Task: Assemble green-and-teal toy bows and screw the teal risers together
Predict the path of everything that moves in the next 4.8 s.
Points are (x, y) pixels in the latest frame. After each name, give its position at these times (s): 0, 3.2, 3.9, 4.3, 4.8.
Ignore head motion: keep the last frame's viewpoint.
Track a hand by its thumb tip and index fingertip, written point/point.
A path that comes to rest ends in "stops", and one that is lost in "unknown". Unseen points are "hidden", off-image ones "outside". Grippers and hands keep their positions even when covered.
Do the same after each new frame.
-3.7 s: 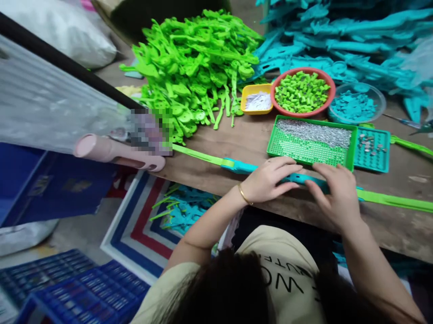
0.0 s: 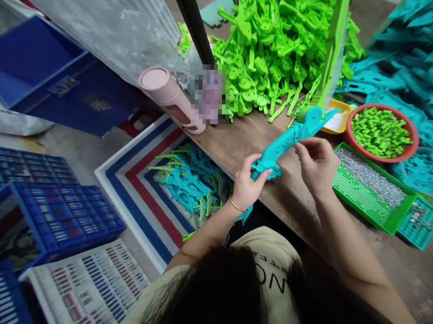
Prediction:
teal riser half with wires: hidden outside outside outside (358, 281)
left hand: (269, 171)/(260, 157) (303, 245)/(301, 242) (324, 289)/(329, 290) (322, 283)/(325, 283) outside/(368, 320)
right hand: (296, 145)/(299, 143) outside outside outside (333, 306)/(365, 318)

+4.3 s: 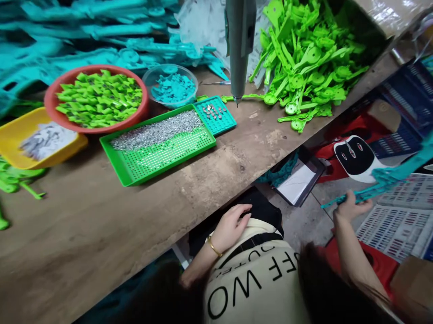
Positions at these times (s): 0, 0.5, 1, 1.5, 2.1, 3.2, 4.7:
teal riser half with wires: (387, 180) (248, 186) (111, 170) (147, 146) (141, 145) (144, 144) outside
left hand: (248, 215)/(252, 208) (278, 220)/(270, 193) (166, 164)/(164, 163) (195, 161)/(187, 153) (179, 161)/(181, 150) (184, 162)/(185, 153) (64, 258)/(58, 244)
right hand: (351, 191)/(365, 196) (263, 213)/(271, 192) (226, 124)/(223, 125) (206, 147)/(205, 146) (215, 118)/(216, 118) (211, 118)/(212, 117) (165, 219)/(148, 221)

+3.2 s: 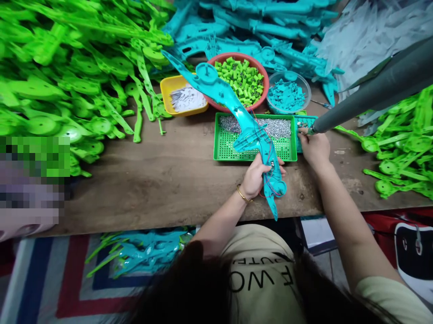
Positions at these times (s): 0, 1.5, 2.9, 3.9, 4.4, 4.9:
teal riser half with wires: (252, 136) (129, 191) (219, 196) (236, 204) (226, 209) (230, 206)
left hand: (272, 168)/(275, 159) (184, 201)/(184, 187) (249, 214)/(253, 202) (209, 201)/(214, 199) (227, 230)/(242, 226) (248, 233)/(258, 233)
right hand: (301, 135)/(300, 133) (236, 206)/(227, 201) (280, 195)/(280, 189) unknown

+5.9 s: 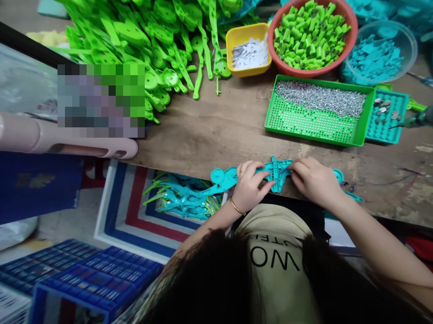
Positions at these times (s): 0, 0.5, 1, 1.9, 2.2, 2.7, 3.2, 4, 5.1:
teal riser half with wires: (277, 174) (276, 173) (276, 174) (277, 173) (279, 173) (301, 178) (303, 177) (316, 177) (312, 170)
left hand: (274, 181)/(270, 176) (273, 181)/(270, 176) (268, 175)/(264, 176) (248, 166)/(246, 169) (251, 166)/(248, 168) (180, 144)/(177, 148) (261, 176)/(265, 162) (254, 194)/(254, 184) (219, 69)/(219, 57)
right hand: (292, 173)/(288, 171) (291, 174)/(287, 173) (287, 176)/(281, 174) (318, 168)/(312, 167) (345, 158)/(371, 130) (337, 175)/(339, 163) (345, 164)/(345, 161) (261, 158)/(258, 150) (274, 150)/(276, 150)

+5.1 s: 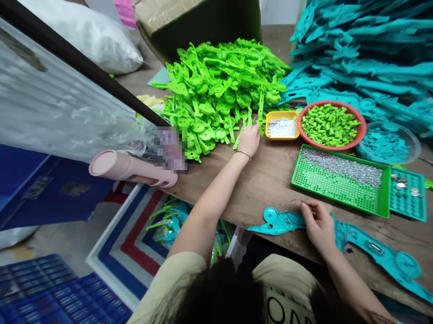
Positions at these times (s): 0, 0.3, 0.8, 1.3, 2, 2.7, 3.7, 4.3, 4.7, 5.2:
teal riser half with wires: (342, 234) (345, 232) (351, 233) (351, 231) (351, 231) (349, 231) (330, 233) (332, 229) (334, 227) (338, 226)
green bow limb piece: hidden (253, 163) (261, 203) (265, 206) (262, 208) (263, 204) stops
left hand: (259, 132)/(261, 125) (264, 189)/(263, 181) (284, 234)/(285, 221) (283, 236)/(291, 219) (285, 235)/(289, 221) (280, 219)/(278, 207) (247, 195)/(249, 194) (251, 191)/(252, 193) (251, 191)/(253, 194) (254, 195)/(256, 193)
right hand: (303, 205)/(303, 204) (305, 205)/(305, 204) (310, 210)/(310, 208) (309, 208)/(309, 207) (309, 206)/(310, 205) (301, 209)/(299, 207) (263, 215)/(264, 206) (262, 216)/(262, 211) (262, 218)/(260, 214) (263, 219)/(261, 215)

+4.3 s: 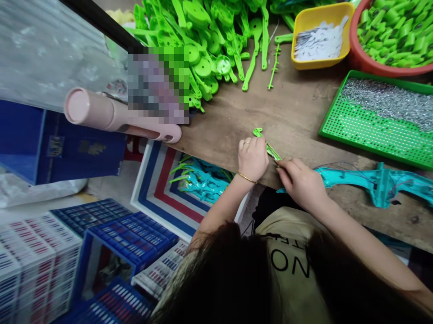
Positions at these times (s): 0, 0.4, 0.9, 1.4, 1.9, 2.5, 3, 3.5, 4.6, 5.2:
teal riser half with wires: (382, 184) (387, 184) (393, 186) (385, 180) (378, 185) stops
left hand: (265, 144)/(265, 146) (265, 144)/(267, 147) (269, 149)/(270, 147) (265, 153)/(274, 144) (276, 159)/(281, 154) (274, 158)/(280, 155) (272, 159)/(280, 156) (270, 157)/(279, 152) (278, 156)/(280, 157) (278, 156)/(280, 156)
right hand: (279, 170)/(277, 165) (279, 173)/(276, 169) (279, 173)/(276, 169) (278, 172)/(276, 169) (293, 166)/(288, 165) (288, 163)/(285, 163) (279, 166)/(279, 169) (289, 168)/(289, 170) (287, 162)/(292, 166) (286, 160)/(290, 163)

